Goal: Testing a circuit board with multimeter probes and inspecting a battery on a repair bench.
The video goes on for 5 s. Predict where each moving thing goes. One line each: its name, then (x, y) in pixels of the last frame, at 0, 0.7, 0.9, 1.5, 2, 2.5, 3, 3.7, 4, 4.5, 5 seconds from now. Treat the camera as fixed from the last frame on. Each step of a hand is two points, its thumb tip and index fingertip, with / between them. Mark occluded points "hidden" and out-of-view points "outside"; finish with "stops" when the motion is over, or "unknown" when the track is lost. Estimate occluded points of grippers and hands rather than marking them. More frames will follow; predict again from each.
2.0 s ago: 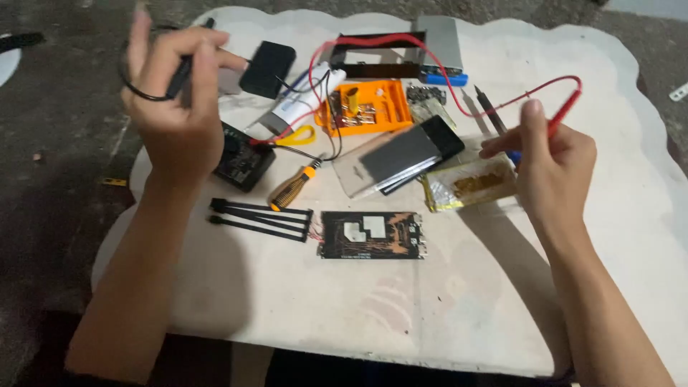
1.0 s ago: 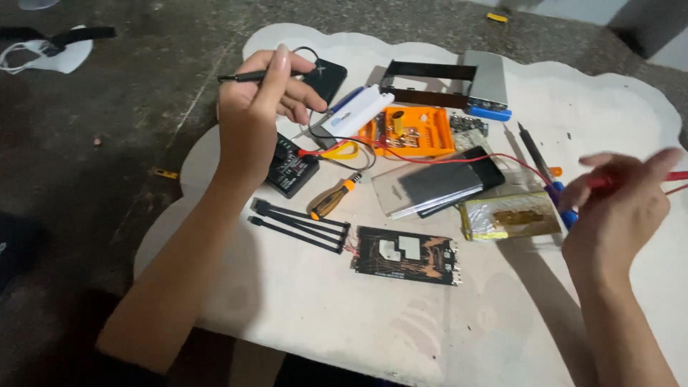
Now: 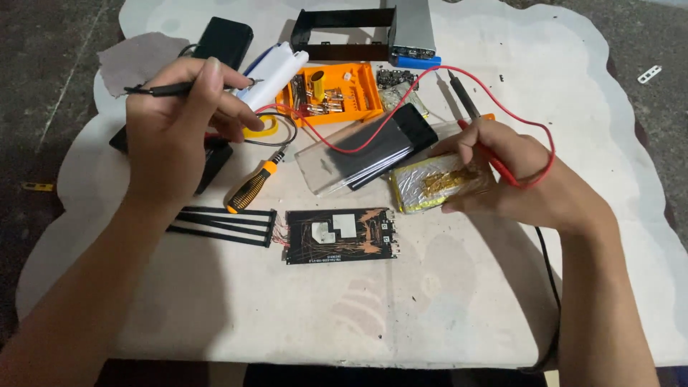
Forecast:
black multimeter probe: (183, 88) (230, 125) (238, 129) (295, 159) (228, 109) (209, 89) (210, 92) (210, 85) (214, 87) (260, 96) (260, 114)
red multimeter probe: (495, 161) (433, 207) (452, 230) (436, 212) (478, 159) (447, 87) (464, 61) (666, 318) (558, 218) (450, 130) (468, 136)
foil pouch battery with yellow edges and amber tape: (439, 181) (388, 281) (466, 292) (356, 213) (307, 143) (280, 120) (283, 122) (282, 118) (285, 120) (332, 119) (339, 121)
plain silver pouch battery: (402, 100) (402, 100) (402, 100) (402, 100) (402, 100) (403, 94) (423, 70) (485, 282) (454, 168) (414, 111) (406, 121)
left hand: (213, 67)/(243, 90) (266, 113)/(294, 135) (272, 118)/(296, 138) (329, 216)/(339, 162) (285, 147)/(276, 103) (258, 110)/(242, 82) (261, 115)/(244, 83) (259, 106)/(245, 78) (262, 106)/(249, 79) (297, 119)/(289, 85) (286, 118)/(310, 137)
right hand: (448, 207)/(474, 165) (410, 246)/(391, 246) (457, 280)/(455, 257) (382, 237)/(393, 232) (427, 143)/(428, 119) (399, 98)/(421, 85) (421, 71)/(439, 60) outside/(547, 345) (472, 176)/(469, 146) (415, 119)/(419, 99) (470, 103)/(415, 101)

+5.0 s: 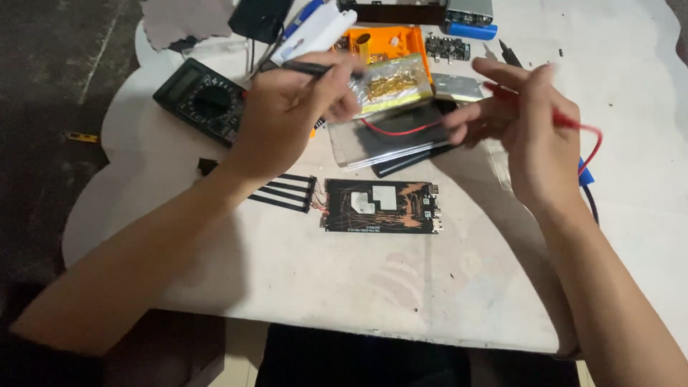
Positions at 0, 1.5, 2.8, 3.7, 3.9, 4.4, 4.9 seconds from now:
black multimeter probe: (314, 70) (383, 178) (384, 183) stops
red multimeter probe: (532, 106) (452, 166) stops
left hand: (343, 74)/(361, 99) (406, 201)/(405, 194) (402, 204)/(407, 197) stops
right hand: (547, 66)/(473, 67) (415, 165)/(436, 188) stops

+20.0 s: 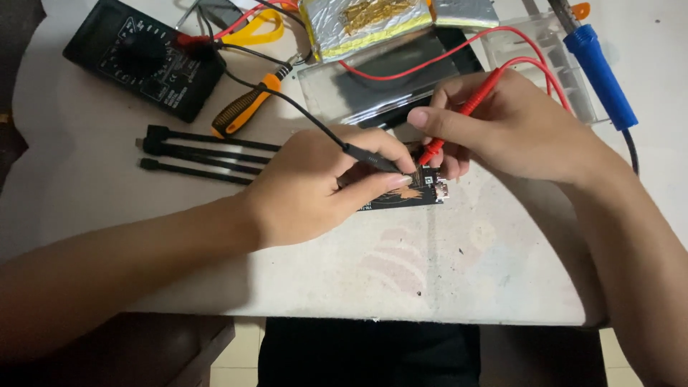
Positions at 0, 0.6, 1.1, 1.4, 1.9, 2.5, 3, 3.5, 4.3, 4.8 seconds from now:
black multimeter probe: (373, 159) (374, 161) (372, 159) (372, 158) (378, 184) stops
red multimeter probe: (459, 118) (461, 118) (461, 120) (460, 121) (466, 120) (473, 105) stops
left hand: (403, 177)/(411, 170) (405, 185)/(411, 173) (399, 177)/(410, 170) (400, 176)/(411, 172) (412, 197)/(427, 185) stops
right hand: (409, 120)/(435, 154) (410, 119)/(439, 155) (409, 122)/(439, 159) (408, 124)/(438, 163) (416, 115)/(454, 159) (419, 92)/(452, 143) (418, 96)/(448, 140) (418, 92)/(439, 146) stops

